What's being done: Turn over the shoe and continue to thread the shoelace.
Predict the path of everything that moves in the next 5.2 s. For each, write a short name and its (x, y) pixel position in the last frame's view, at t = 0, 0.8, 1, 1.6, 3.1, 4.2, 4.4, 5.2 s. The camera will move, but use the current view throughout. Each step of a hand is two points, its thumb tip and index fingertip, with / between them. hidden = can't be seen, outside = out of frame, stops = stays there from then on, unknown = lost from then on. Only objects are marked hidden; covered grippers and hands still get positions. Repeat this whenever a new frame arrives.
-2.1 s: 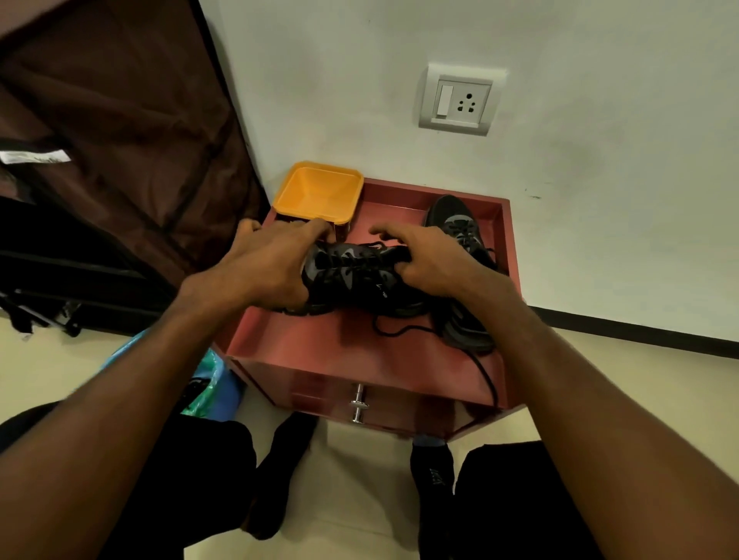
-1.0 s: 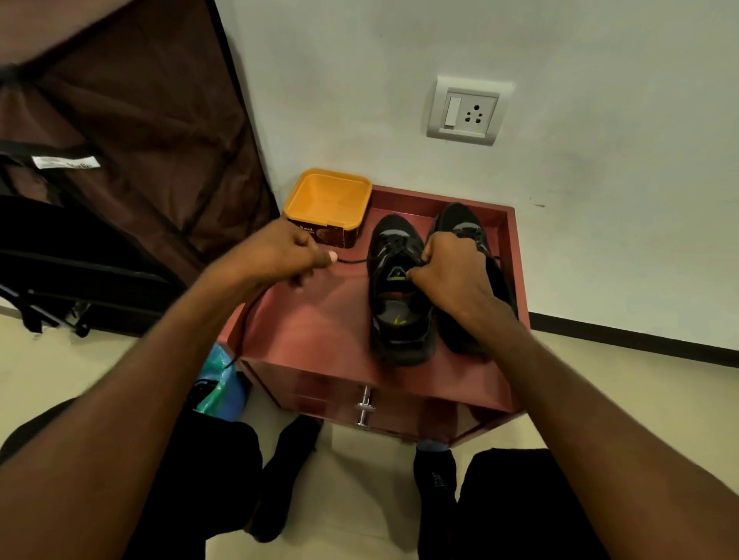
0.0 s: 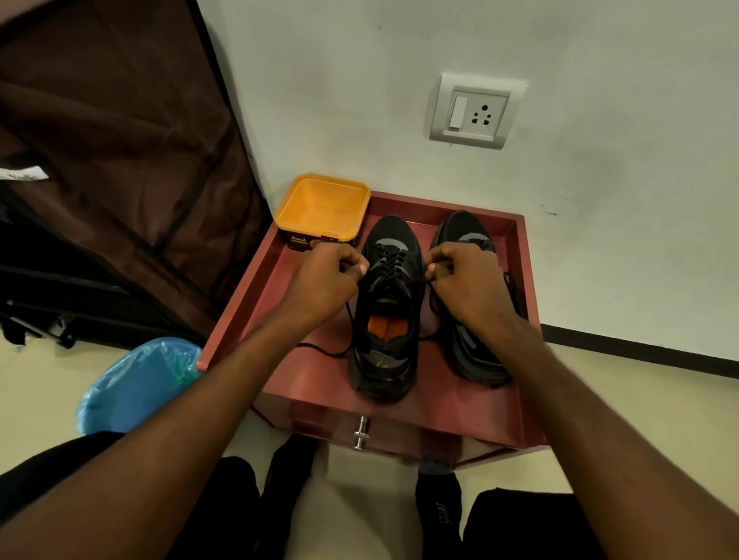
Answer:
left hand: (360, 265)/(366, 268) (375, 256)/(385, 258) (371, 255)/(384, 257) (375, 259)/(386, 258) (379, 268)/(387, 255) stops
right hand: (438, 266)/(425, 264) (405, 259)/(402, 250) (403, 261)/(399, 253) (414, 259)/(413, 260) (408, 262)/(406, 270) (410, 277)/(402, 267) (405, 270)/(400, 264) (412, 268)/(406, 272)

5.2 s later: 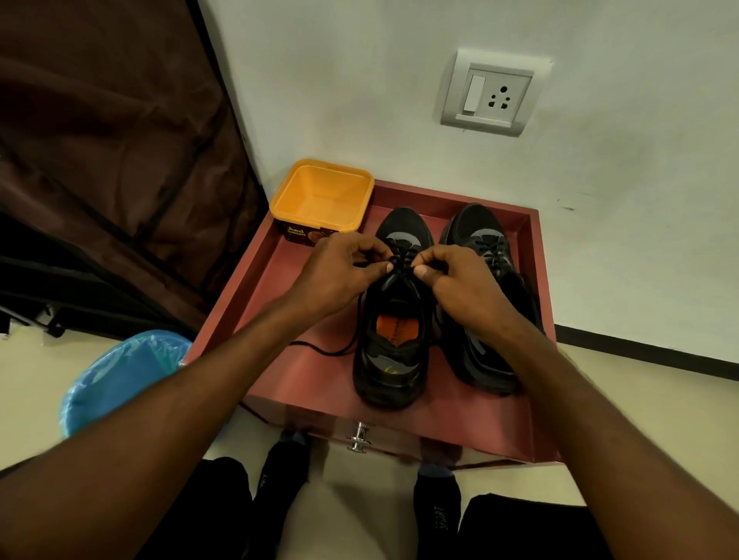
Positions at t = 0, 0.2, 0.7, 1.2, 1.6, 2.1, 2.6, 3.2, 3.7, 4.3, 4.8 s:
black shoelace: (402, 264) (400, 266) (401, 262) (401, 267) (401, 268) (402, 268) (400, 269) (401, 265) (401, 277) (403, 281) (425, 248)
left hand: (386, 267)/(391, 257) (386, 266)/(390, 258) (383, 261)/(388, 260) (384, 276)/(391, 265) (388, 269)/(392, 270) (379, 275)/(396, 265) (381, 271)/(391, 266) (374, 269)/(381, 266) (352, 279)/(347, 277) (363, 279)/(360, 300) (422, 229)/(426, 242)
right hand: (419, 265)/(411, 270) (421, 279)/(410, 267) (416, 266)/(412, 260) (421, 279)/(409, 269) (412, 275)/(408, 272) (417, 277)/(410, 276) (415, 282)/(408, 273) (420, 273)/(418, 268) (457, 288)/(453, 296) (445, 283)/(450, 307) (439, 219)/(416, 235)

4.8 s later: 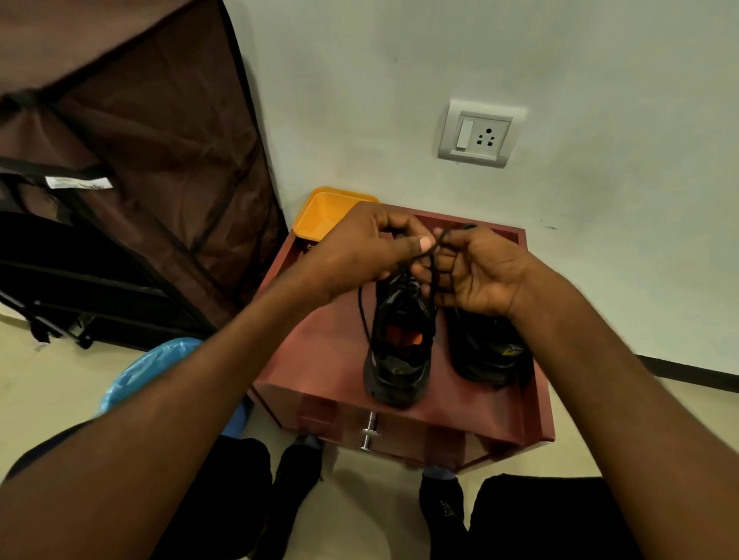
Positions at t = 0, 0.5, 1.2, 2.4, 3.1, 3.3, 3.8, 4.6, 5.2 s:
black shoelace: (425, 256) (425, 267) (446, 253) (429, 253) (404, 337) (408, 339) (417, 342) (427, 344) (429, 351)
left hand: (423, 241)/(426, 251) (388, 277)/(394, 268) (429, 304)/(424, 287) (406, 213)/(399, 220) (403, 327)/(385, 323) (398, 320)/(381, 296) (393, 317)/(389, 326) (416, 334)/(391, 328) (405, 337)/(409, 327)
right hand: (436, 235)/(418, 247) (429, 231)/(418, 251) (453, 188)/(443, 212) (446, 224)/(432, 240) (425, 330)/(429, 330) (418, 335)/(433, 313) (423, 320)/(421, 325) (444, 343)/(444, 336) (429, 334)/(427, 335)

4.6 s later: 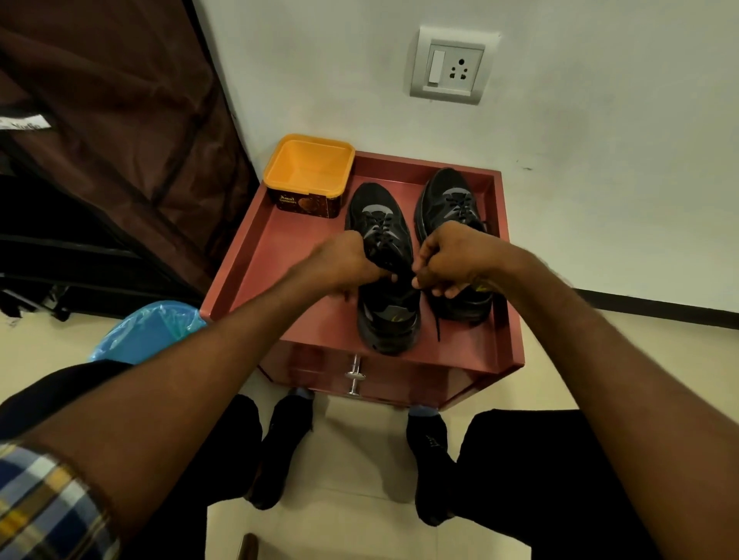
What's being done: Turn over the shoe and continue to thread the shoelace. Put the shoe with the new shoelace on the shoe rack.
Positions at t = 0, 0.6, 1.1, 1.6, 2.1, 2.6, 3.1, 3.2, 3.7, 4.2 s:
black sneaker: (385, 268) (386, 268) (386, 270) (396, 268) (394, 272) (394, 272) (416, 279) (424, 283) (429, 271) (431, 270)
black sneaker: (454, 242) (454, 242) (454, 242) (462, 247) (471, 192) (297, 253) (339, 283) (351, 285) (366, 274) (367, 269)
black shoelace: (393, 263) (390, 262) (391, 243) (428, 252) (428, 252) (428, 252) (428, 252) (428, 252) (443, 250) (443, 239)
left hand: (393, 276)/(369, 273) (382, 277)/(385, 268) (380, 251)/(364, 262) (400, 277)/(385, 252) (415, 193)/(389, 180) (293, 272)/(277, 229) (325, 291)/(316, 257) (335, 294)/(332, 260) (352, 287)/(354, 268) (354, 279)/(357, 257)
right hand: (420, 282)/(420, 275) (404, 274)/(402, 275) (391, 249)/(399, 254) (480, 249)/(492, 236) (498, 181)/(492, 186) (375, 215)/(375, 204) (440, 288)/(440, 286) (451, 296)/(446, 290) (446, 282)/(443, 263) (441, 287)/(449, 256)

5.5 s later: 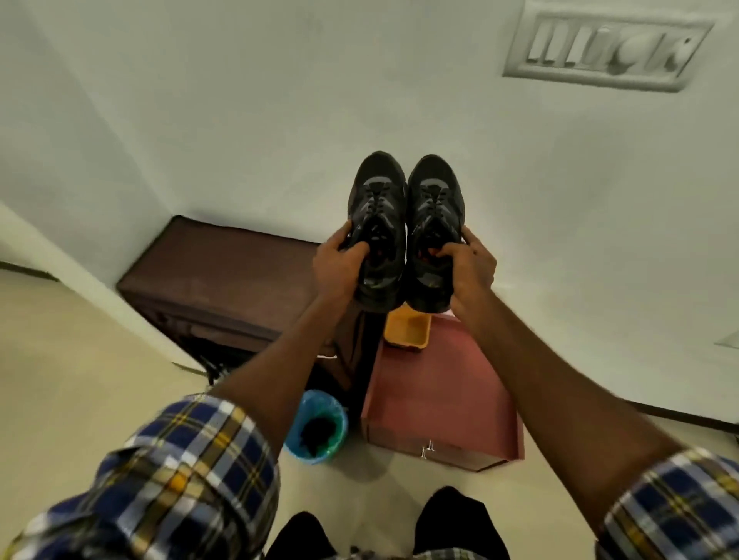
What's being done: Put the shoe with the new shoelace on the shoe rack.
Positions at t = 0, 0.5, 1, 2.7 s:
black sneaker: (433, 233) (277, 283) (211, 397) hidden
black sneaker: (378, 231) (219, 290) (158, 414) (265, 361)
black shoelace: (433, 208) (258, 261) (152, 387) hidden
left hand: (367, 249)/(357, 224) (203, 323)/(195, 299) (146, 444)/(137, 417) (256, 344)/(258, 338)
right hand: (436, 257)/(455, 226) (281, 307)/(298, 277) (220, 422)/(232, 386) unknown

